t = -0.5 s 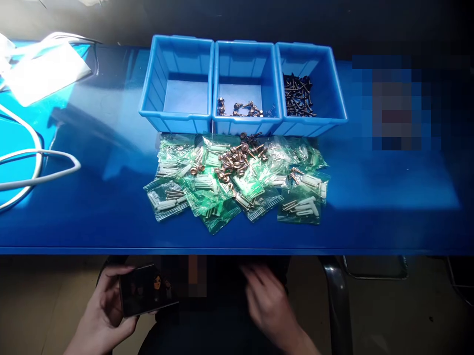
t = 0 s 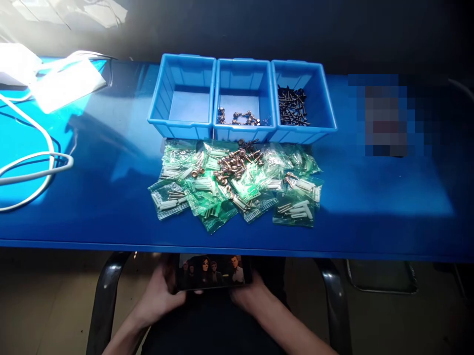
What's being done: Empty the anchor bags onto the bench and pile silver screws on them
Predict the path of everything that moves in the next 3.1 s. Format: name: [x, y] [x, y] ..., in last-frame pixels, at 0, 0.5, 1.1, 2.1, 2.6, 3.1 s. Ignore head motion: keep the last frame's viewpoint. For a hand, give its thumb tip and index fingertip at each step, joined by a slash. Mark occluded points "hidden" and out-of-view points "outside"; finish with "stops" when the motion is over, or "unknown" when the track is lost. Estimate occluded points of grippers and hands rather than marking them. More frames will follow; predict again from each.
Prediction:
black smartphone: [213, 271] [237, 262] [243, 258] [247, 261] [247, 261] hidden
left hand: [200, 284]/[191, 253] [212, 265]/[209, 252] [217, 265]/[213, 248] [214, 149]/[215, 130] [213, 127]/[200, 124] [219, 127]/[200, 127]

